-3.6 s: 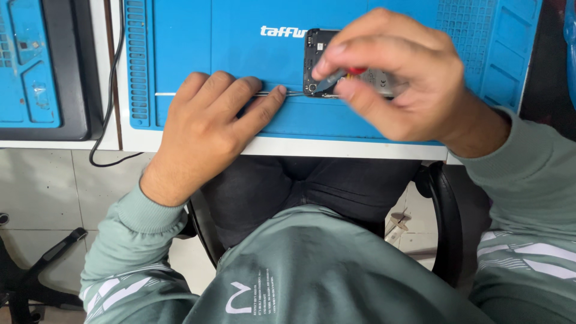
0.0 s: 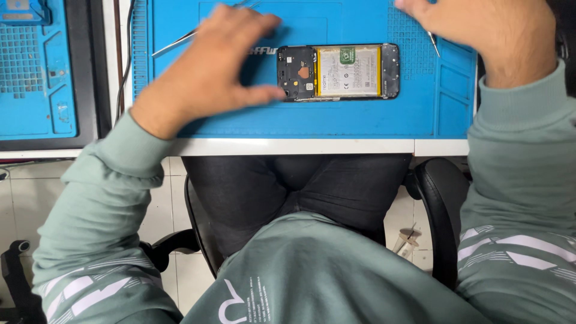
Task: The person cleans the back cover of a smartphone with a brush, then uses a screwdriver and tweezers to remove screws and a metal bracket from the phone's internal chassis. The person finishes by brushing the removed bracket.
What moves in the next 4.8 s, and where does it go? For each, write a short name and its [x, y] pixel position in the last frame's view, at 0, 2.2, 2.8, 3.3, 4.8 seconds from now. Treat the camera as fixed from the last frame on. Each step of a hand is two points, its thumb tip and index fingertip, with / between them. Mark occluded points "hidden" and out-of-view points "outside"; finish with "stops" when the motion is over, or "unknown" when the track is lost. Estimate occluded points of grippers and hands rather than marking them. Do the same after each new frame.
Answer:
opened smartphone: [337, 72] [324, 94] [335, 108] [337, 107] [342, 111]
black phone bracket with cutouts: [296, 72] [324, 42] [339, 56] [343, 56] [371, 57]
silver screwdriver with red cap: [429, 34] [413, 14] stops
metal tweezers: [184, 39] hidden [486, 87] [487, 66] [461, 83]
left hand: [273, 90]/[270, 21] [324, 96]/[300, 18] [332, 108]/[315, 35] [330, 95]/[324, 41] [346, 102]/[335, 55]

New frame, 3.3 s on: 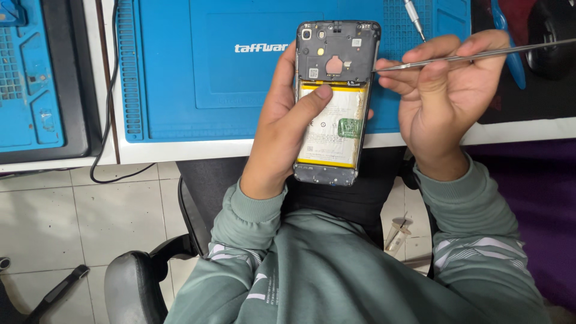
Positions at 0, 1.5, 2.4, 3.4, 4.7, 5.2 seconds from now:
opened smartphone: [333, 103] [336, 107] [287, 60] [277, 55] stops
black phone bracket with cutouts: [337, 51] [365, 51] [356, 46] [345, 71] [314, 63] [316, 68]
silver screwdriver with red cap: [411, 10] [411, 10] [411, 10] [411, 10] [402, 2] [457, 22]
metal tweezers: [477, 57] [451, 75] [429, 61] [415, 72] [481, 37] [481, 37]
blue toothbrush: [501, 21] [501, 21] [501, 21] [501, 21] [501, 21] [490, 0]
left hand: [325, 91]/[316, 36] [340, 97]/[326, 50] [272, 50]/[249, 14] [287, 61]/[303, 25] [267, 54]/[307, 19] [273, 54]/[313, 28]
right hand: [436, 59]/[460, 43] [380, 84]/[405, 34] [370, 83]/[393, 28] [361, 104]/[374, 46] [404, 21]/[411, 1] [486, 25]/[489, 18]

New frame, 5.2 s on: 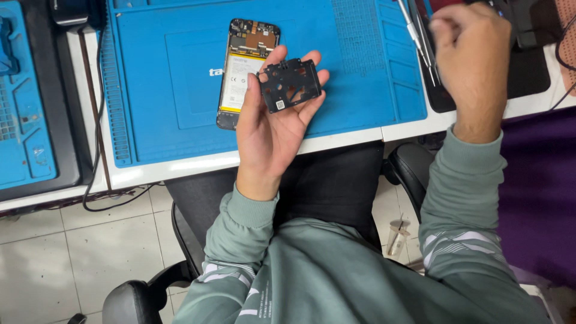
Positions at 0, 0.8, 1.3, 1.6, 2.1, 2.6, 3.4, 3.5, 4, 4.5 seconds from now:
black phone bracket with cutouts: [291, 85] [289, 84] [308, 115] [305, 119] [294, 123] [286, 103] [291, 101] [274, 101] [273, 107] [282, 106]
blue toothbrush: [428, 9] [359, 95] [331, 128] [324, 129] [341, 121] [369, 79] [345, 100] [350, 100] [334, 134] [344, 109]
left hand: [249, 76]/[282, 50] [253, 92]/[270, 40] [256, 89]/[288, 63] [239, 93]/[277, 70] [230, 85]/[261, 66] [236, 78]/[270, 49] [253, 83]/[296, 74] [231, 81]/[277, 70] [223, 86]/[271, 76] [234, 81]/[294, 59]
right hand: [437, 31]/[438, 24] [372, 106]/[369, 91] [357, 130]/[335, 116] [343, 135]/[329, 114] [377, 132]/[357, 101] [368, 112]/[355, 90] [358, 109]/[365, 91] [372, 105]/[371, 88] [368, 133]/[351, 124] [372, 112]/[359, 99]

